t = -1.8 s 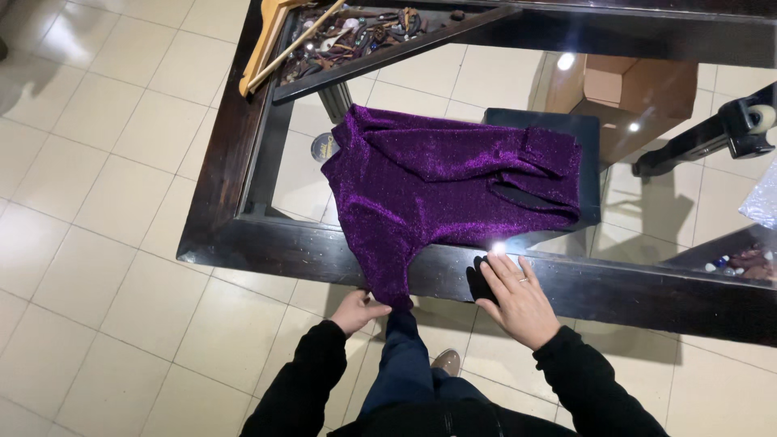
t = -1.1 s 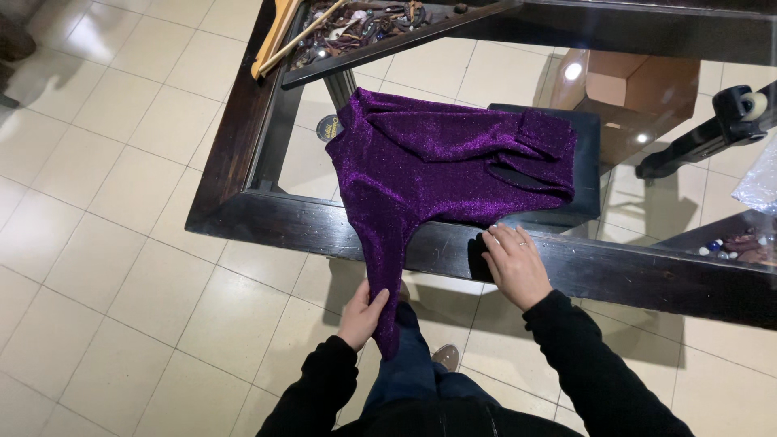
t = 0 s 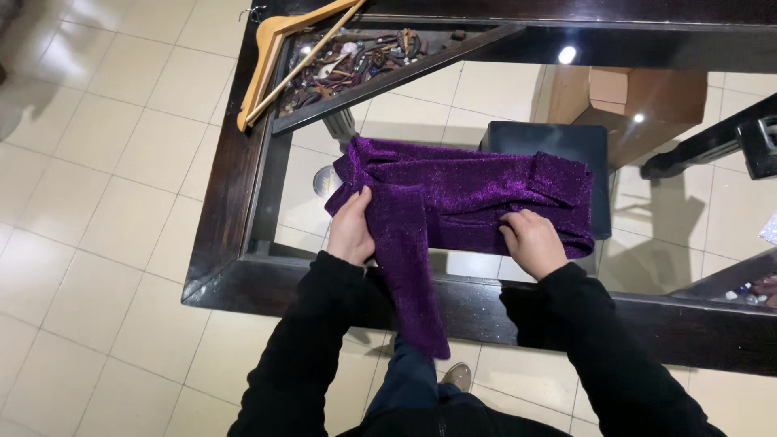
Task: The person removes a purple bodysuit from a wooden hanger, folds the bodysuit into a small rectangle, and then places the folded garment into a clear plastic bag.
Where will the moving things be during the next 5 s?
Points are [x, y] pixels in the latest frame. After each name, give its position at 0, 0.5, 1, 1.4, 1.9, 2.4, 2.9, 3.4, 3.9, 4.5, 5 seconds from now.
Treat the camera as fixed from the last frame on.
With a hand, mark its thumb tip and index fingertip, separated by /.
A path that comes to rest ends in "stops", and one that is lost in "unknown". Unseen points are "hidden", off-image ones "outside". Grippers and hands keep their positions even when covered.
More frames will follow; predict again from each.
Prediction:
purple glittery bodysuit: [455, 204] [456, 204] [467, 204] [471, 200] [469, 201] [473, 203] [473, 202] [471, 201] [472, 202] [471, 209] [477, 204]
left hand: [366, 189]/[378, 187] [392, 185]/[391, 186] [394, 220]/[399, 218] [405, 211]/[409, 213] [392, 210]/[401, 213] [386, 219]/[379, 213] [370, 228]/[368, 227] [372, 228]/[372, 220] [383, 223]/[370, 207] [363, 224]/[363, 210] [367, 216]/[358, 201]
right hand: [503, 229]/[503, 220] [534, 185]/[549, 178] [651, 188]/[663, 186] [460, 268]/[464, 230] [523, 252]/[512, 240] [589, 235]/[588, 214] [623, 210]/[633, 196] [608, 216]/[627, 195] [550, 262]/[552, 248] [528, 271]/[536, 269] [517, 261]/[519, 253]

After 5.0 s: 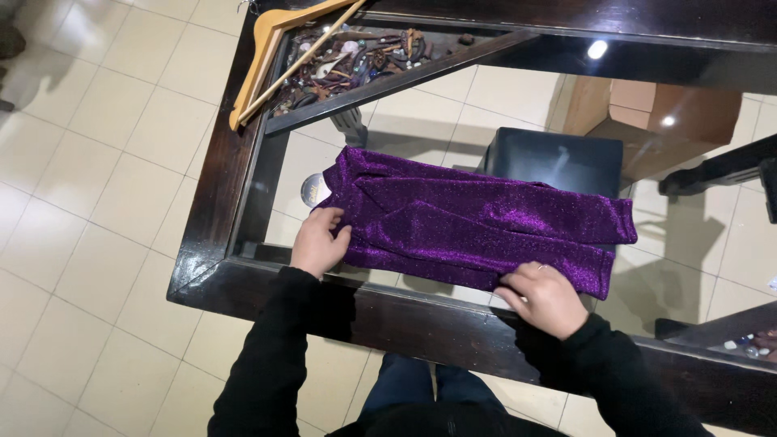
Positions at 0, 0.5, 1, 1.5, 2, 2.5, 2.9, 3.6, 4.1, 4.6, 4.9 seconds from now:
left hand: [349, 229]/[343, 212] [361, 169]/[345, 157] [395, 163]/[394, 152] [420, 174]/[418, 171] [419, 166]/[414, 161] [442, 211]/[440, 173] [458, 226]/[457, 187] [607, 277]/[604, 231] [632, 292]/[605, 239] [609, 297]/[617, 275] [612, 288]/[616, 278]
right hand: [500, 288]/[504, 280] [493, 227]/[501, 196] [527, 204]/[532, 182] [538, 192]/[537, 183] [544, 182]/[548, 177] [491, 216]/[507, 182] [540, 215]/[559, 190] [606, 236]/[618, 240] [609, 225]/[620, 215] [616, 230]/[607, 226] [623, 223]/[614, 220]

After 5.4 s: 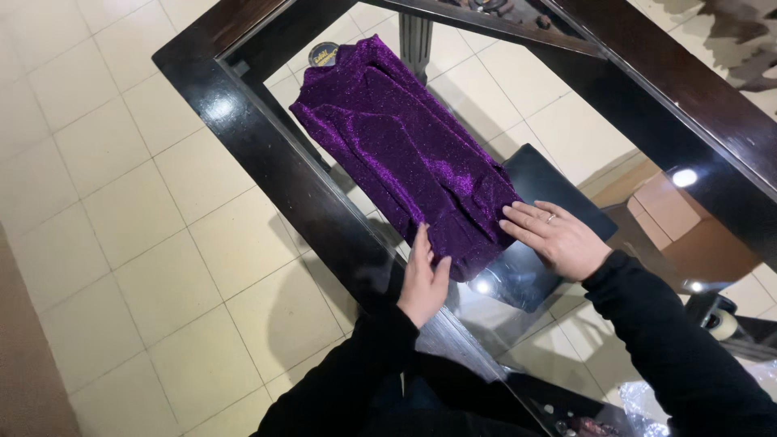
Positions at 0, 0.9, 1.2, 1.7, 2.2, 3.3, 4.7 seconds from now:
purple glittery bodysuit: [407, 158] [407, 163] [404, 164] [401, 162] [403, 196] [401, 234] [401, 227]
left hand: [443, 259]/[424, 227] [439, 258]/[449, 241] [437, 250]/[442, 241] [433, 245]/[441, 237] [401, 275]/[416, 261] [358, 212]/[355, 202] [361, 208]/[351, 198]
right hand: [530, 233]/[504, 220] [510, 212]/[481, 204] [503, 214]/[477, 204] [495, 209]/[477, 202] [497, 254]/[481, 239] [425, 193]/[429, 185] [424, 196]/[431, 183]

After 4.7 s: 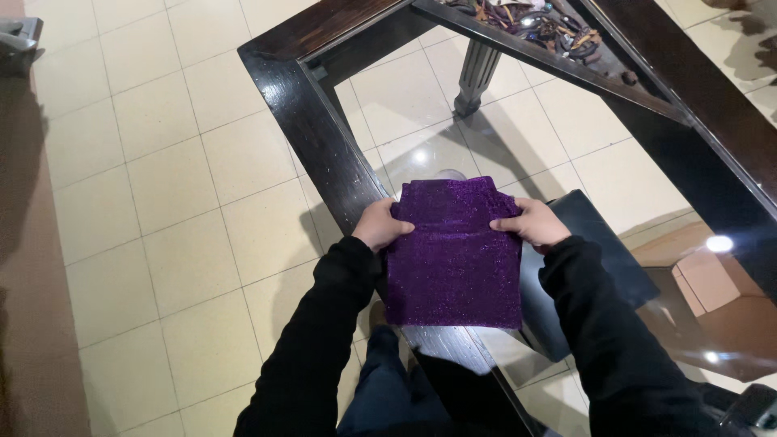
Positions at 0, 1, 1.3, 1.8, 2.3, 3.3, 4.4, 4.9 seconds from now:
purple glittery bodysuit: [454, 255] [522, 252] [523, 249] [519, 252] [517, 253] [542, 273] [549, 267] [541, 266]
left hand: [418, 230]/[407, 216] [451, 268]/[459, 266] [493, 291]/[505, 253] [491, 217]/[476, 196] [484, 223]/[477, 216] [528, 281]/[532, 237] [571, 326]/[593, 284] outside/[653, 420]
right hand: [484, 230]/[491, 217] [571, 322]/[560, 307] [542, 303]/[548, 276] [580, 250]/[606, 244] [575, 275]/[585, 274] [550, 287]/[586, 282] [561, 382]/[586, 375] outside

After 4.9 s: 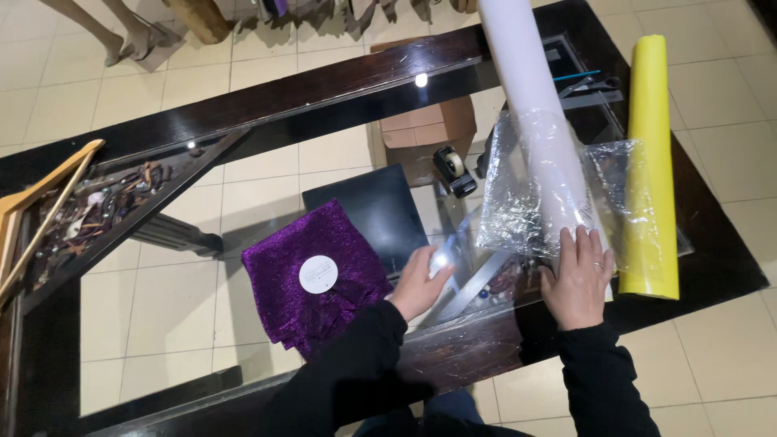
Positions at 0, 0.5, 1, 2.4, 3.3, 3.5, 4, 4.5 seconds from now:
clear plastic bag: [559, 194] [569, 190] [571, 186] [581, 193] [458, 205] [408, 259] [377, 319] [329, 337]
left hand: [452, 267]/[434, 246] [507, 223]/[481, 221] [509, 223]/[477, 211] [526, 234]/[532, 221] [401, 250]/[402, 221] [354, 282]/[360, 257] [328, 339]/[338, 343] [253, 354]/[261, 325]
right hand: [539, 272]/[560, 232] [555, 281]/[576, 238] [553, 275]/[569, 231] [566, 253]/[583, 228] [544, 189]/[553, 168] [483, 187]/[493, 157] [317, 243]/[307, 212] [301, 282]/[291, 279]

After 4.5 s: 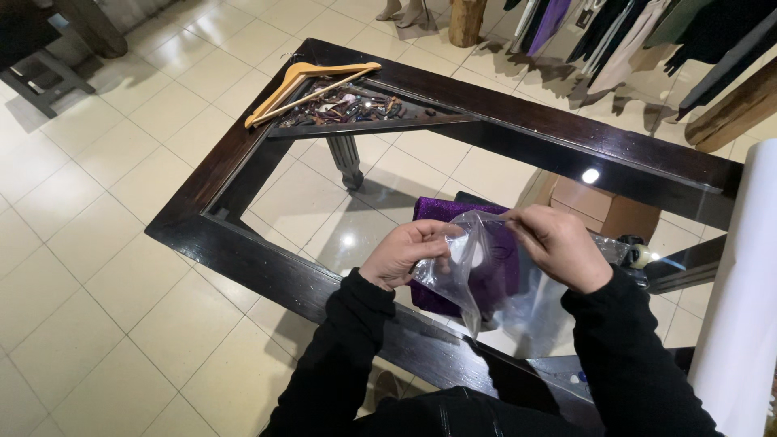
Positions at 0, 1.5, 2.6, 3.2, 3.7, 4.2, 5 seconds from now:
clear plastic bag: [510, 273] [453, 293] [443, 292] [443, 282] [433, 281] [424, 269] [379, 261]
left hand: [448, 245]/[459, 233] [466, 241]/[455, 214] [378, 190]/[387, 191] [424, 240]/[405, 209] [387, 215]/[390, 216] [344, 210]/[349, 211] [306, 248]/[309, 252]
right hand: [511, 226]/[504, 220] [462, 219]/[455, 225] [462, 234]/[460, 226] [447, 237]/[448, 238] [440, 246]/[443, 249] [482, 250]/[482, 243] [457, 222]/[469, 212]

